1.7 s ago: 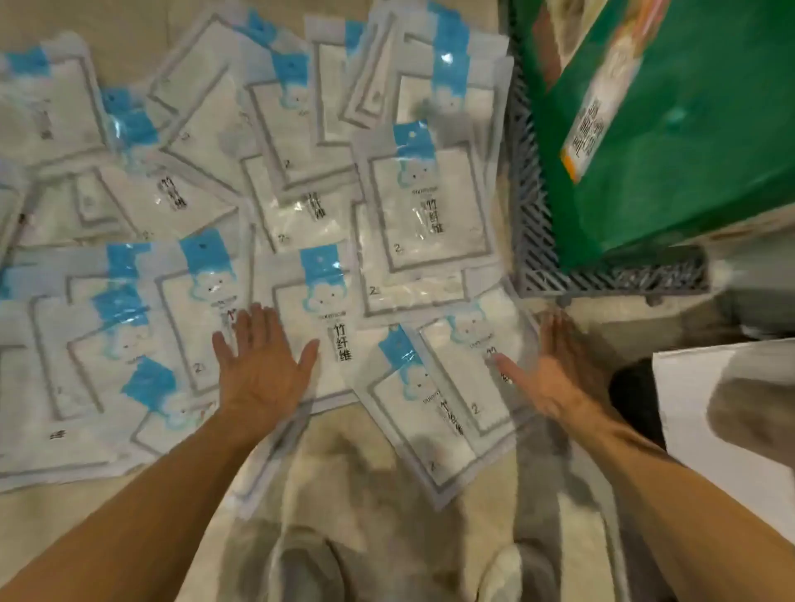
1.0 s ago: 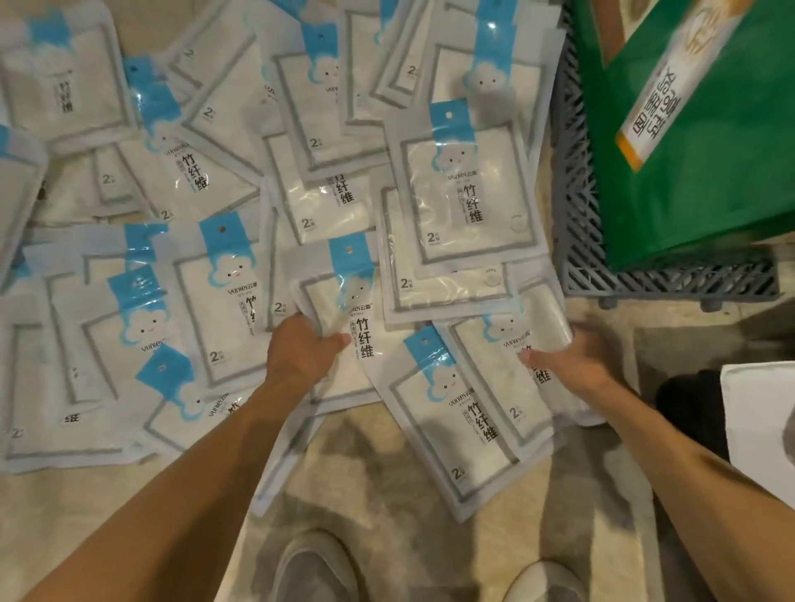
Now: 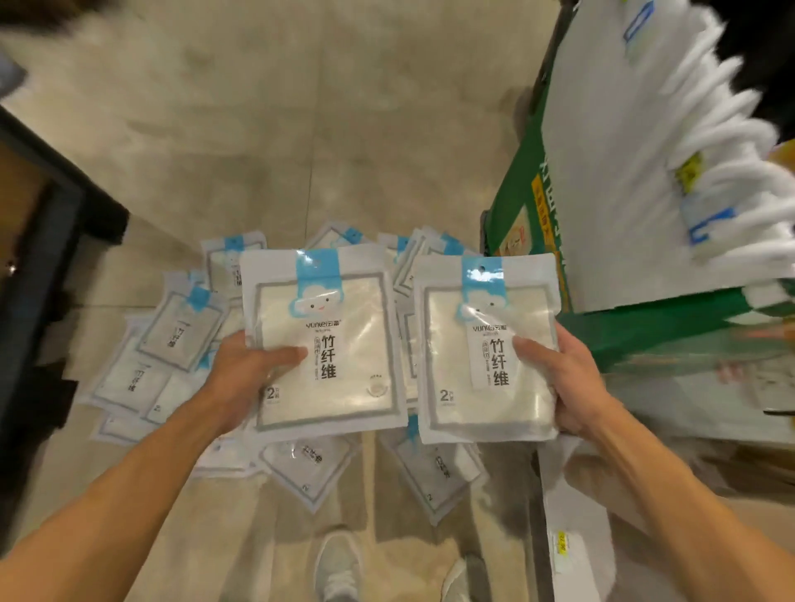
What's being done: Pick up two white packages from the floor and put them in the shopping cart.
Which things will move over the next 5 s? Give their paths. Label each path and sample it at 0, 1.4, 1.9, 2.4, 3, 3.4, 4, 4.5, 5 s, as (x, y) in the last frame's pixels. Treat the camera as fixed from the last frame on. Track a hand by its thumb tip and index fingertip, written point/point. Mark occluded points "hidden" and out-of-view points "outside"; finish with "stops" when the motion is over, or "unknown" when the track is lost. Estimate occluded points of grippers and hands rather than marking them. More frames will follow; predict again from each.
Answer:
white package with blue tab: (324, 341) hidden hidden hidden hidden hidden hidden outside outside
white package with blue tab: (487, 348) hidden hidden hidden hidden hidden hidden outside outside

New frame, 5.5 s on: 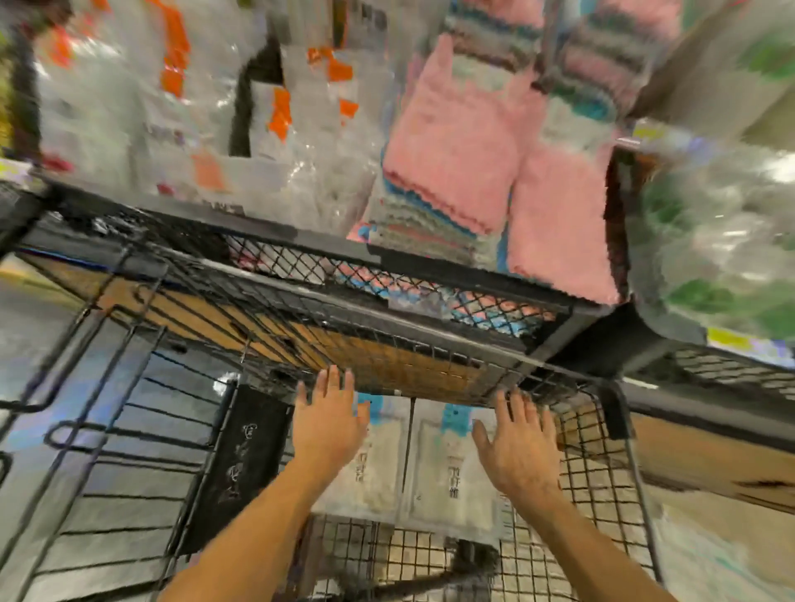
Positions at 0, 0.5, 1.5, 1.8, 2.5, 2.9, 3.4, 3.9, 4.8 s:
left hand: (363, 397)/(345, 365) (397, 250)/(352, 208) unknown
right hand: (476, 415)/(500, 382) (614, 290)/(636, 242) unknown

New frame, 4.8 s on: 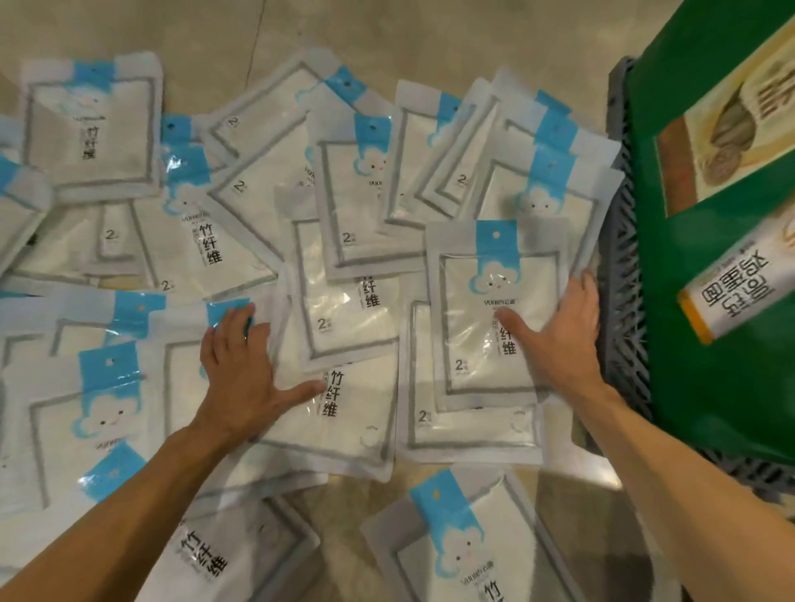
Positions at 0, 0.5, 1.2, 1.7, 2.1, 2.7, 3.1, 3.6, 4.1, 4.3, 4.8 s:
white package with blue tab: (338, 403) (285, 388) hidden hidden hidden hidden hidden hidden hidden hidden hidden
left hand: (325, 386)/(270, 337) (283, 398)/(265, 365) unknown
right hand: (499, 309)/(575, 276) (510, 331)/(532, 311) unknown

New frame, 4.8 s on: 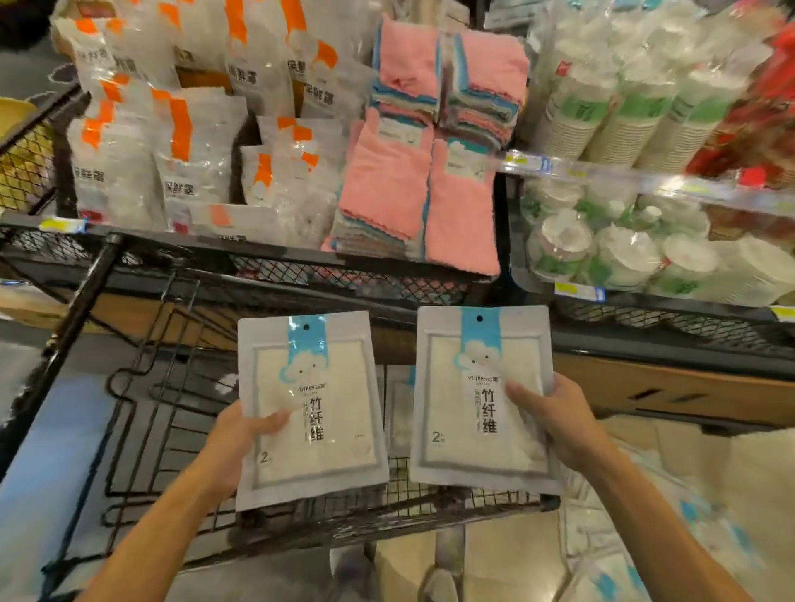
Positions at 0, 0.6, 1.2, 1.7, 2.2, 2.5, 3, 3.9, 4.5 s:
white package with blue tab: (311, 410) (331, 373) (349, 381) (352, 384) (356, 394) (356, 394) (356, 394) (356, 394) hidden
white package with blue tab: (484, 397) (427, 401) (420, 407) (418, 406) (419, 408) (419, 408) (419, 408) (419, 408) hidden
left hand: (288, 416)/(288, 398) (323, 410)/(323, 404) (338, 415)/(339, 409) (341, 410)/(324, 396) (339, 406)/(325, 388) (339, 380)/(326, 363) (354, 318)/(336, 295) (619, 217)/(597, 165) outside
right hand: (507, 387)/(507, 377) (442, 398)/(443, 395) (429, 405)/(434, 404) (426, 405)/(447, 402) (428, 397)/(451, 378) (428, 372)/(443, 351) (461, 314)/(474, 288) outside unknown

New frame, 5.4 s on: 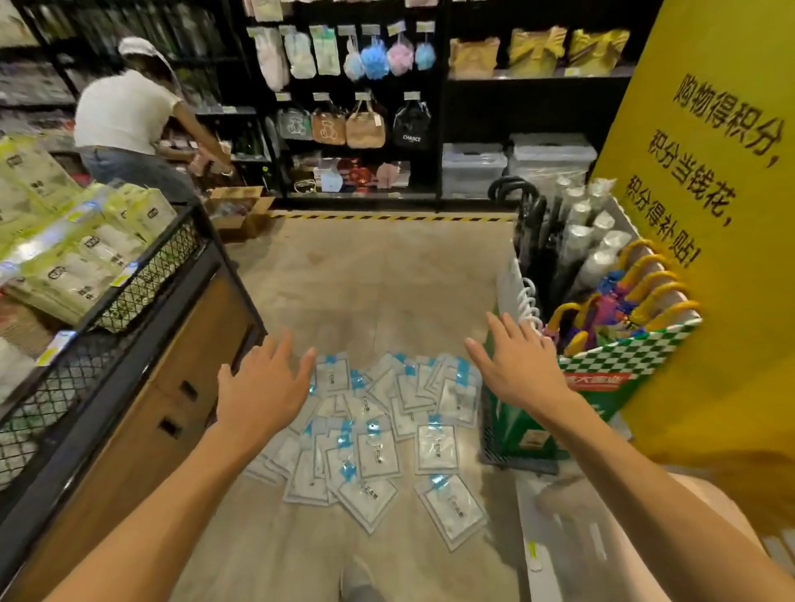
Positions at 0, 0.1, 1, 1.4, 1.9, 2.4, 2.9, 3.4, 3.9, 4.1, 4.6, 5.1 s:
white package with blue tab: (376, 449) (376, 449) (376, 449) (376, 449) (376, 449) (367, 441) (347, 399) (245, 325) (64, 319) outside outside hidden
white package with blue tab: (436, 446) (436, 446) (436, 446) (436, 446) (436, 446) (432, 438) (418, 390) (353, 304) (231, 262) (186, 267) (58, 394) outside
left hand: (312, 347)/(288, 326) (321, 341)/(298, 318) (356, 399)/(343, 390) (364, 442)/(349, 433) (374, 452)/(356, 447) (363, 444)/(360, 437) (340, 403)/(336, 398) (238, 329)/(232, 329) (43, 333)/(51, 332) outside outside unknown
right hand: (467, 336)/(490, 310) (467, 333)/(490, 310) (447, 391)/(464, 378) (439, 434)/(458, 421) (438, 443)/(454, 439) (435, 437)/(439, 432) (421, 386)/(423, 383) (354, 291)/(363, 298) (247, 251)/(245, 248) (205, 250)/(202, 248) (71, 358)/(58, 361) outside

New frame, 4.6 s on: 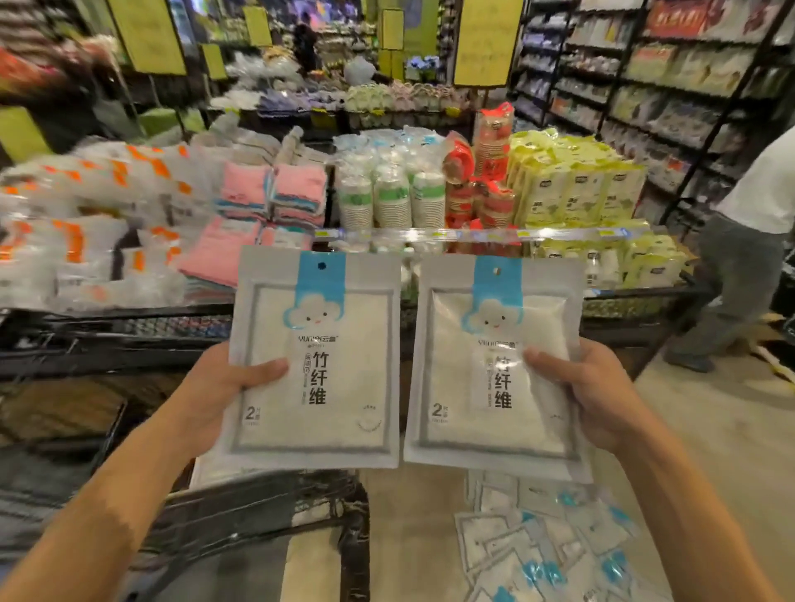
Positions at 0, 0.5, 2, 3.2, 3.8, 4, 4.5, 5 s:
white package with blue tab: (314, 360) outside (174, 393) (213, 424) (197, 399) stops
white package with blue tab: (499, 366) (251, 354) (260, 385) (277, 424) stops
left hand: (298, 374)/(295, 343) outside/(30, 386) (176, 421)/(176, 418) (216, 451)/(192, 451) (203, 412)/(194, 402) (191, 381)/(178, 375) (176, 277)/(162, 271) (235, 217)/(241, 207)
right hand: (527, 354)/(520, 347) (285, 338)/(286, 332) (280, 384)/(282, 384) (287, 426)/(310, 418) (276, 399)/(293, 377) (265, 376)/(284, 357) (244, 277)/(270, 258) (294, 240)/(338, 225)

